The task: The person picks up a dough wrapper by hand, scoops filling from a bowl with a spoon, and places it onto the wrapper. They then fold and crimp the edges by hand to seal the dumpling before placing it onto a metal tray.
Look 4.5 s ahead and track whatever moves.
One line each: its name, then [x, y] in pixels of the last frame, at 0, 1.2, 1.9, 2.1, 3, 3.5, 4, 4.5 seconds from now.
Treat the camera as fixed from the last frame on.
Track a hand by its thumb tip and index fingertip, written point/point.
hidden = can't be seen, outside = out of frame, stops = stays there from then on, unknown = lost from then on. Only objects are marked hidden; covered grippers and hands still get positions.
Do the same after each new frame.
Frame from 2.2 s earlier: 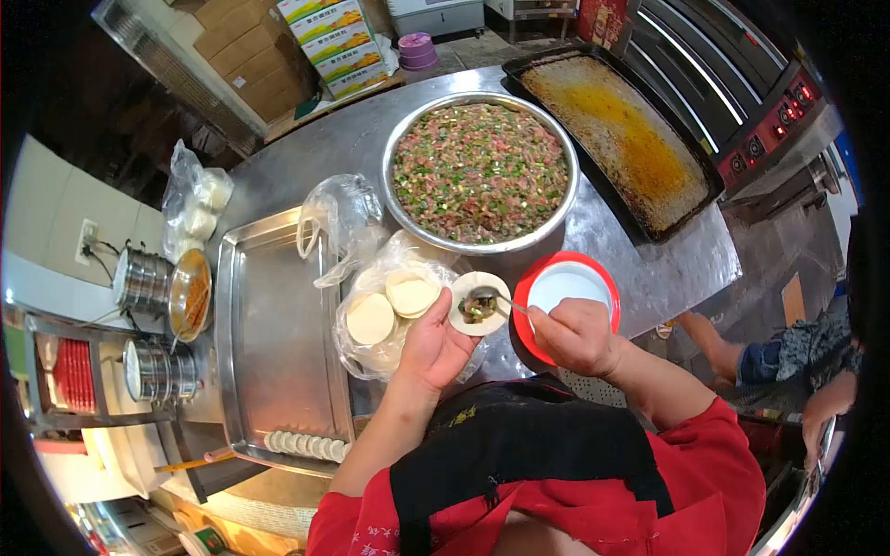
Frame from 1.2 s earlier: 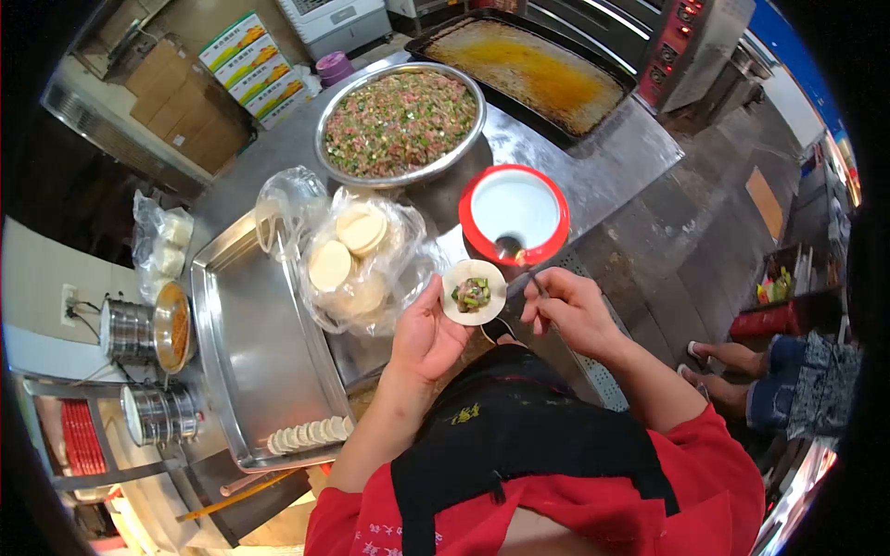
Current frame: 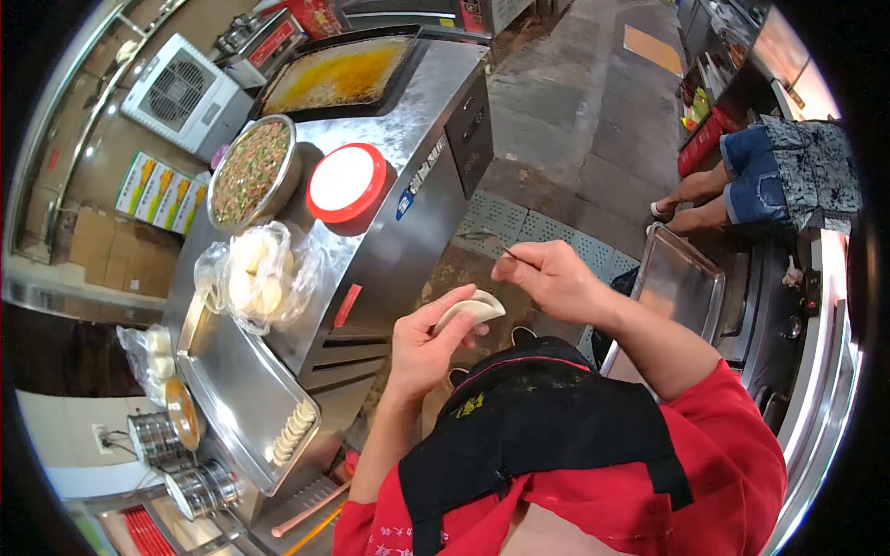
metal spoon: [501, 247] [511, 273] [526, 262] [527, 277] [536, 282] [536, 293] [538, 297] [526, 303]
round dough wrapper: [473, 309] [484, 287] [497, 286] [507, 293] [518, 304] [514, 309] [506, 314] [503, 314]
left hand: [471, 316]/[475, 288] [488, 291]/[490, 274] [503, 297]/[504, 281] [512, 304]/[513, 289] [517, 316]/[517, 298] [514, 322]/[512, 305] [511, 323]/[506, 306] [504, 317]/[503, 302]
right hand: [501, 274]/[502, 276] [506, 293]/[513, 286] [515, 294]/[525, 286] [516, 300]/[529, 290] [533, 312]/[547, 303] [530, 315]/[544, 305] [527, 315]/[532, 306] [520, 311]/[524, 304]

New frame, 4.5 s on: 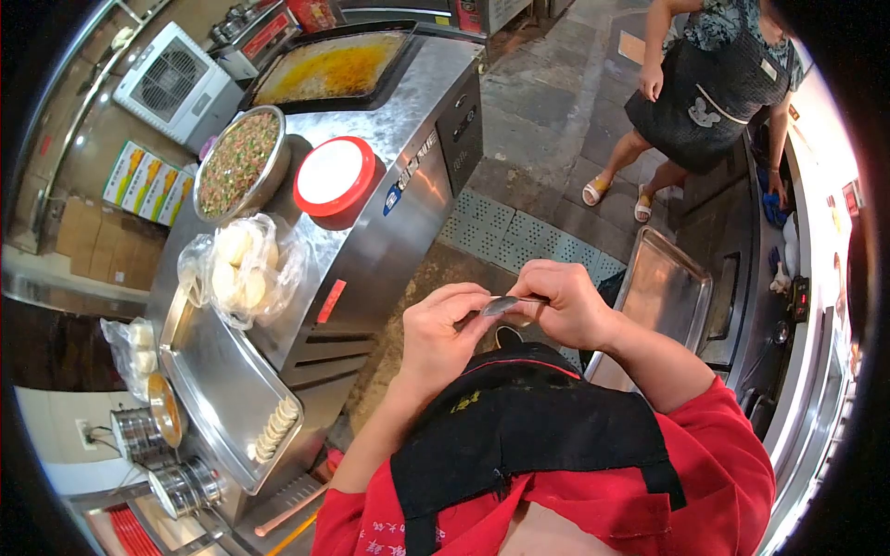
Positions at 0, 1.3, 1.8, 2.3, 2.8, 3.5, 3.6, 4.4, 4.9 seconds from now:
metal spoon: [517, 300] [509, 295] [511, 289] [520, 280] [502, 241] [400, 314] [384, 322] [265, 326] [243, 321]
round dough wrapper: [494, 311] [514, 317] [511, 318] [518, 319] [489, 303] [398, 330] [386, 334] [243, 461] [253, 455]
left hand: [494, 314]/[494, 299] [498, 311]/[509, 298] [489, 304]/[490, 292] [510, 315]/[514, 280] [499, 313]/[495, 275] [417, 322]/[394, 304] [406, 328]/[381, 308] [243, 461]/[236, 457] [255, 464]/[252, 455]
right hand: [511, 309]/[515, 301] [520, 307]/[520, 300] [513, 302]/[512, 295] [522, 295]/[519, 289] [506, 274]/[502, 259] [406, 313]/[406, 308] [385, 322]/[384, 315] [270, 335]/[275, 331] [247, 329]/[251, 323]

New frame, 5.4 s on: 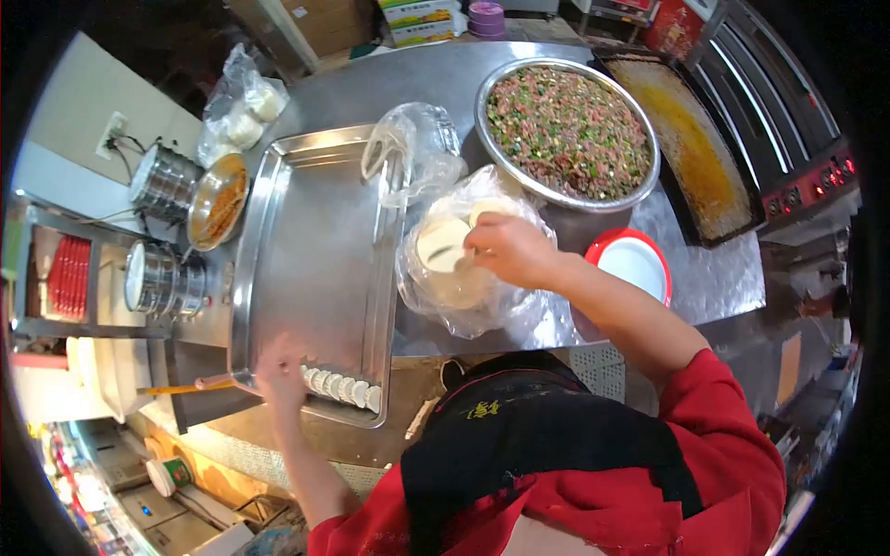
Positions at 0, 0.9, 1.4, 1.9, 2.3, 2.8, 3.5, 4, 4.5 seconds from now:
metal spoon: [462, 249] [463, 228] [581, 165] [570, 177] [578, 180] [596, 164] [621, 206] [647, 237] [662, 287]
round dough wrapper: [491, 217] [453, 245] [524, 241] [551, 237] [552, 235] [545, 226] [574, 218] [592, 239] [587, 258]
left hand: [291, 351]/[285, 337] [438, 248]/[483, 247] [509, 214]/[521, 210] [545, 209]/[556, 213] [543, 206]/[556, 211] [531, 197]/[550, 199] [555, 187]/[585, 185] [582, 208]/[609, 211] [580, 229]/[602, 235]
right hand: [476, 258]/[472, 247] [484, 249]/[487, 249] [600, 175]/[599, 181] [584, 193]/[584, 189] [592, 187]/[596, 188] [610, 174]/[604, 179] [638, 245]/[638, 222] [665, 257]/[659, 248] [673, 299]/[669, 298]

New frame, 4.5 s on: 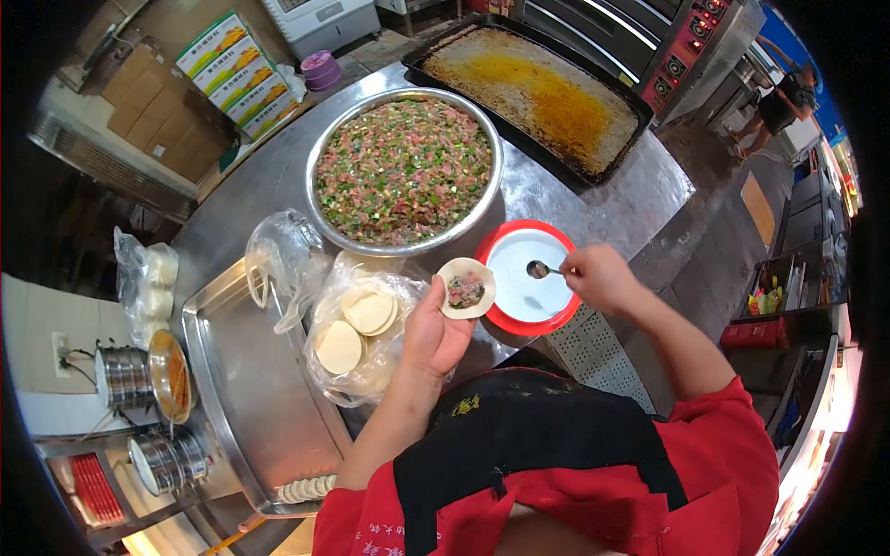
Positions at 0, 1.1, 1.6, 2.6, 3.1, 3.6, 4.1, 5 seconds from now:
metal spoon: [553, 271] [505, 275] [481, 285] [548, 248] [578, 263] [594, 290] [512, 499] [646, 504]
round dough wrapper: [464, 288] [480, 312] [468, 331] [506, 294] [543, 304] [551, 301] [518, 470] [626, 517]
left hand: [434, 276]/[461, 265] [427, 282]/[478, 274] [403, 298]/[476, 300] [452, 262]/[503, 258] [512, 258]/[544, 264] [511, 274]/[551, 266] [478, 450]/[524, 449] [623, 521]/[633, 503]
right hand: [570, 276]/[567, 276] [534, 284]/[526, 278] [515, 288]/[506, 286] [578, 260]/[566, 257] [615, 274]/[601, 274] [622, 312]/[622, 293] [525, 494]/[527, 488] [640, 514]/[641, 507]

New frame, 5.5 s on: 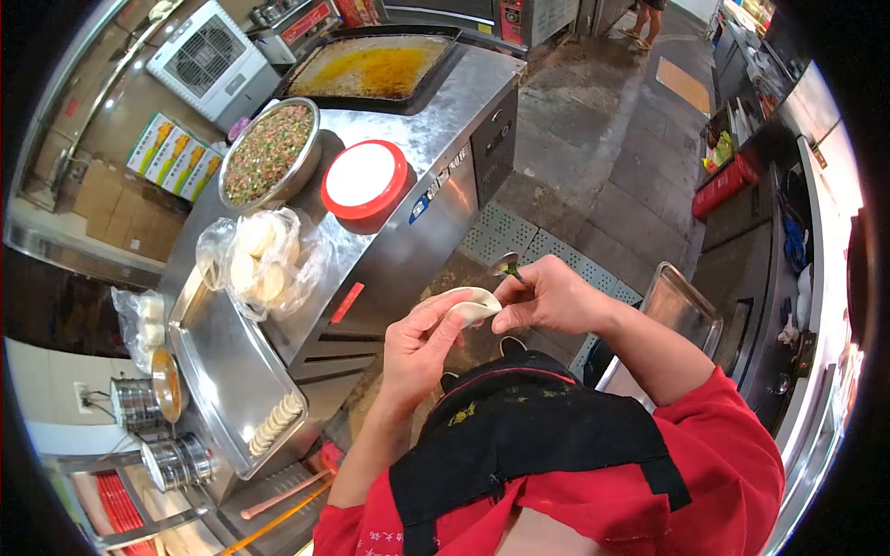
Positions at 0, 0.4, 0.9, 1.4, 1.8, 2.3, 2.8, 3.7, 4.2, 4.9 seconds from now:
metal spoon: [515, 272] [523, 277] [520, 301] [509, 271] [504, 273] [509, 278] [518, 284] [516, 291] [517, 294] [515, 301]
round dough wrapper: [476, 304] [479, 319] [479, 309] [492, 299] [489, 297] [492, 294] [501, 301] [510, 306] [515, 301] [517, 315]
left hand: [460, 315]/[468, 294] [495, 328]/[494, 308] [487, 314]/[488, 297] [490, 307]/[497, 293] [481, 299]/[483, 286] [485, 303]/[486, 288] [495, 311]/[496, 296] [505, 318]/[507, 299] [507, 312]/[509, 300] [508, 325]/[513, 311]
right hand: [493, 323]/[495, 312] [500, 317]/[502, 310] [498, 316]/[518, 304] [500, 305]/[513, 297] [502, 302]/[513, 292] [506, 306]/[514, 293] [516, 312]/[524, 302] [517, 313]/[521, 303] [521, 313]/[522, 300] [524, 319]/[528, 309]

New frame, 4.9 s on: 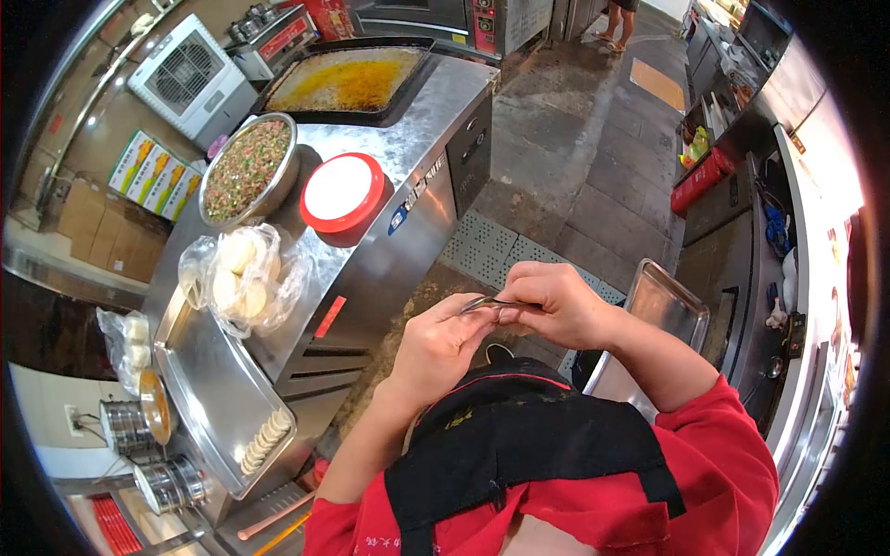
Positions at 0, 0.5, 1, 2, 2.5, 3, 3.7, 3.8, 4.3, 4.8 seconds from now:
metal spoon: [495, 302] [490, 297] [485, 301] [481, 307] [465, 284] [459, 288] [423, 283] [409, 298] [354, 333] [283, 313]
round dough wrapper: [498, 316] [501, 325] [490, 330] [488, 339] [482, 326] [436, 305] [400, 302] [395, 308] [317, 418] [237, 467]
left hand: [490, 327]/[494, 311] [482, 321]/[487, 306] [471, 316]/[471, 302] [478, 335]/[463, 285] [486, 330]/[482, 288] [457, 312]/[442, 277] [423, 308]/[397, 276] [421, 312]/[395, 283] [306, 409]/[303, 399] [235, 467]/[230, 465]
right hand: [505, 319]/[509, 310] [496, 316]/[501, 309] [485, 314]/[492, 310] [485, 314]/[480, 302] [479, 301]/[481, 279] [462, 305]/[466, 290] [431, 295]/[437, 285] [420, 301]/[425, 292] [363, 340]/[370, 333] [288, 323]/[296, 323]

